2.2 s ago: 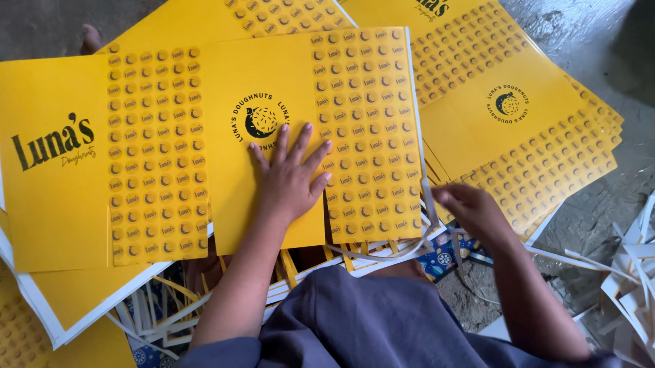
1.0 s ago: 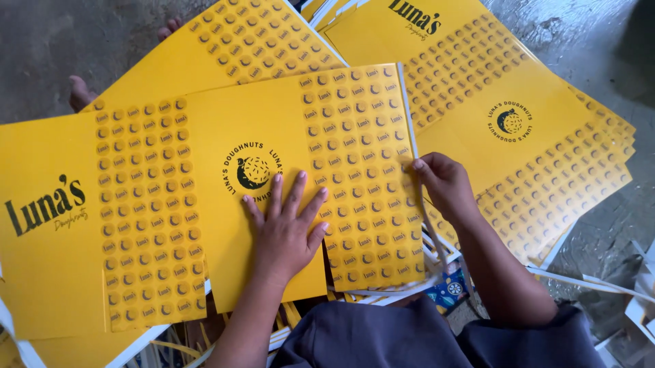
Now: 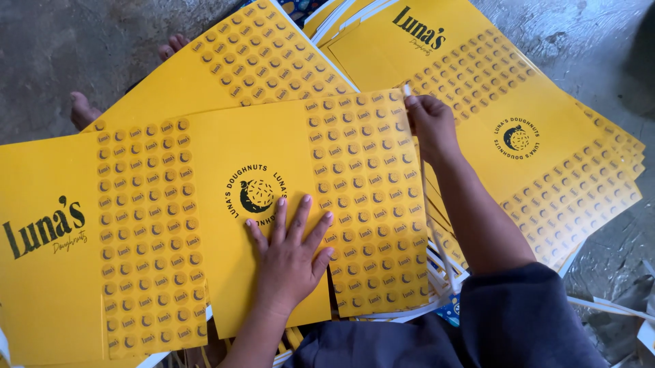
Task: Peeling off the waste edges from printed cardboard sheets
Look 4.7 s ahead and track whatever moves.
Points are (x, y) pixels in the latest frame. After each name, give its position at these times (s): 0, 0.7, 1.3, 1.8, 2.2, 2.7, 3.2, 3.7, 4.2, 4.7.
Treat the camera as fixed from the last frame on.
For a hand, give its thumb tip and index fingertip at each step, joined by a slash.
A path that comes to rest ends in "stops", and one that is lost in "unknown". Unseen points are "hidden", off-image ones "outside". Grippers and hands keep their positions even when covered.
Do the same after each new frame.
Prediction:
yellow printed cardboard sheet: (210, 227) (240, 198) (455, 128) (451, 157) stops
yellow printed cardboard sheet: (205, 77) (205, 77) (205, 77) (205, 77) (205, 77) (205, 77) (205, 77) (177, 179) (266, 138) (223, 136)
white cardboard edge strip: (438, 245) (345, 278) (345, 278) (345, 278) (345, 278) (345, 278) (345, 278) (345, 278) (345, 278) hidden
white cardboard edge strip: hidden hidden hidden hidden hidden hidden hidden hidden outside (245, 367)
left hand: (333, 249)/(330, 214) (357, 247)/(357, 207) (354, 251)/(359, 217) (343, 239)/(343, 207) (295, 254)/(281, 222) (180, 324)/(131, 304) (149, 356)/(131, 329) (127, 362)/(118, 358) outside outside
right hand: (409, 98)/(406, 109) (442, 206)/(439, 206) (542, 240)/(540, 244) (531, 230)/(581, 225) (469, 221)/(491, 204) (407, 192)/(424, 163) (223, 317)/(189, 293) (199, 288)/(193, 292) (294, 240)/(288, 250) (276, 195)/(252, 175)

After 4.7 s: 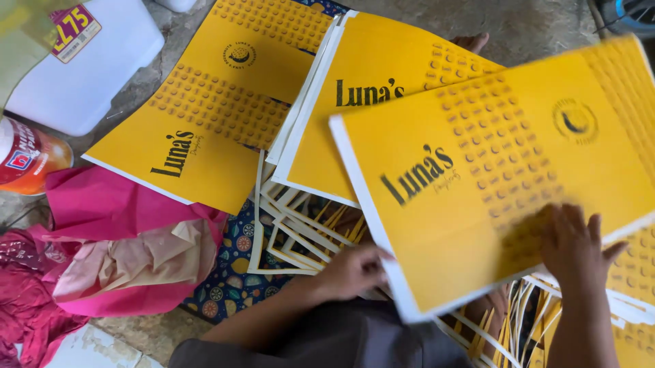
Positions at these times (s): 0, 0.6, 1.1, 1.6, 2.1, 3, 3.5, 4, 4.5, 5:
yellow printed cardboard sheet: (532, 158) (510, 156) (513, 158) (536, 169) (541, 174) (570, 198) (566, 205) (566, 205) (569, 209) (567, 212)
white cardboard edge strip: (394, 286) (399, 269) (396, 267) (393, 263) (384, 261) (359, 204) (354, 211) (354, 209) (350, 225) (395, 243)
left hand: (387, 276)/(392, 260) (351, 199)/(350, 216) (340, 219)/(346, 228) (381, 232)/(375, 245) (374, 238)/(369, 243) (346, 230)/(364, 221) (380, 216)/(378, 229) (362, 219)/(363, 221) (360, 230)/(366, 246) (400, 242)/(398, 256)
right hand: (553, 237)/(550, 208) (427, 203)/(432, 172) (428, 198)/(432, 171) (429, 175)/(437, 153) (439, 166)/(447, 145) (464, 174)/(475, 154) (460, 189)/(470, 169) (460, 188)/(471, 168) (461, 183)/(472, 162) (456, 187)/(469, 165)

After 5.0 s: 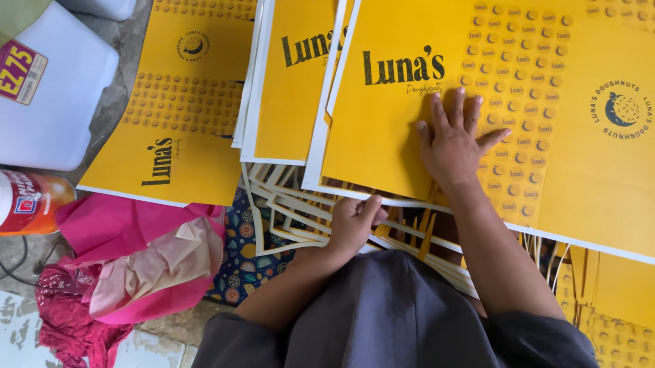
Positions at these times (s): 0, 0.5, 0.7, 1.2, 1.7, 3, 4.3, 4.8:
yellow printed cardboard sheet: (553, 118) (549, 128) (546, 129) (538, 126) (539, 129) (516, 137) (503, 118) (500, 116)
white cardboard edge strip: (374, 199) (408, 202) (414, 205) (437, 209) (467, 224) (447, 261) (463, 289) (475, 267)
left hand: (377, 196)/(380, 211) (419, 209)/(414, 214) (412, 206)/(413, 212) (411, 228)/(411, 235) (500, 146)/(519, 121) (476, 153)/(487, 132) (563, 161)/(571, 123) (542, 156)/(549, 121)
right hand: (424, 123)/(435, 94) (456, 128)/(460, 103) (470, 143)/(474, 115) (471, 189)/(452, 196) (459, 216)/(442, 227) (471, 268)/(467, 285) (519, 302)/(511, 312) (590, 327)/(564, 336)

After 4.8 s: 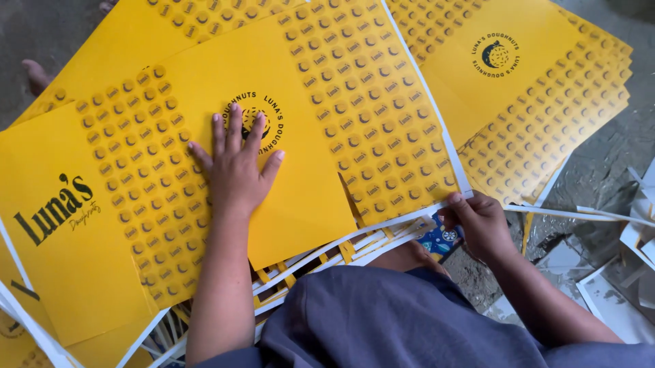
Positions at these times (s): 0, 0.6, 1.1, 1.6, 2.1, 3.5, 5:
yellow printed cardboard sheet: (215, 169) (204, 170) (207, 172) (207, 174) (211, 174) (210, 192) (461, 70)
white cardboard edge strip: (358, 234) (384, 230) (384, 227) (392, 242) (394, 238) (388, 234) (380, 180)
left hand: (281, 149)/(261, 116) (278, 154)/(260, 120) (281, 162)/(262, 127) (283, 167)/(264, 128) (285, 171)/(266, 130) (284, 172)/(266, 134) (325, 192)/(315, 150)
right hand: (451, 191)/(448, 212) (440, 154)/(433, 155) (433, 157)/(433, 161) (440, 105)/(425, 111) (428, 95)/(429, 105) (404, 2)/(397, 4) (553, 173)/(546, 174)

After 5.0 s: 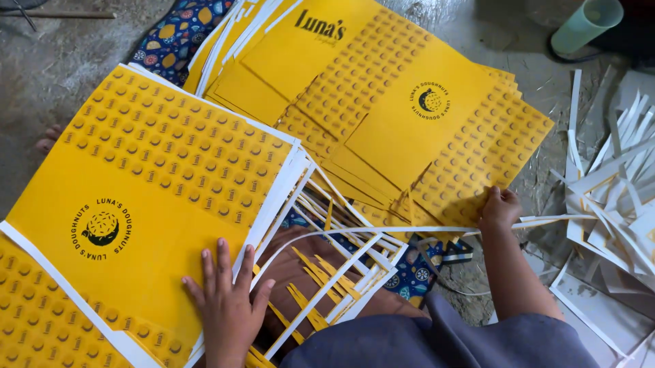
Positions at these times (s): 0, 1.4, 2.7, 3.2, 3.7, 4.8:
yellow printed cardboard sheet: (389, 107) (275, 336) stops
yellow printed cardboard sheet: (87, 256) (87, 256) (87, 256) (87, 256) (87, 256) (111, 272)
white cardboard edge strip: (343, 231) (250, 291) (280, 322) (241, 344) (294, 359) outside
bundle of white and yellow strips: (333, 296) (333, 296) (333, 296) (311, 313) (317, 343) outside
left hand: (273, 283)/(252, 245) outside outside outside outside outside
right hand: (496, 186)/(490, 188) (376, 237)/(363, 221) unknown

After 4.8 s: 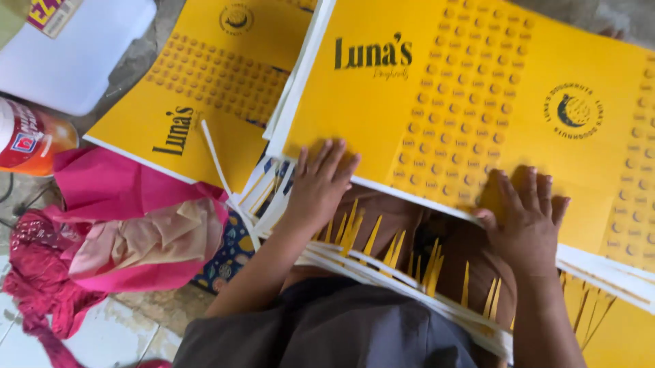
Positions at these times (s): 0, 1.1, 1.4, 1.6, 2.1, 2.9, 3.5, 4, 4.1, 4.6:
yellow printed cardboard sheet: (507, 118) (592, 117) (594, 124) (587, 122) (573, 130) (605, 133) (605, 153) (612, 155) (622, 164) (623, 179)
white cardboard edge strip: (287, 133) (388, 169) (387, 159) (392, 171) (400, 205) (447, 221) (448, 238) (455, 248) (445, 234) (423, 234)
left hand: (346, 185)/(359, 154) (418, 271)/(433, 252) (435, 234)/(446, 219) (428, 205)/(436, 192) (384, 158)/(341, 107) (407, 212)/(403, 193) (410, 199)/(409, 213) (403, 207)/(402, 220) (408, 205)/(406, 210) (419, 208)/(412, 222)
right hand: (486, 213)/(499, 172) (491, 159)/(513, 128) (490, 166)/(506, 136) (509, 179)/(514, 155) (523, 183)/(535, 153) (440, 167)/(442, 132) (432, 188)/(435, 153) (434, 174)/(442, 143) (435, 163)/(444, 134) (510, 174)/(511, 149)

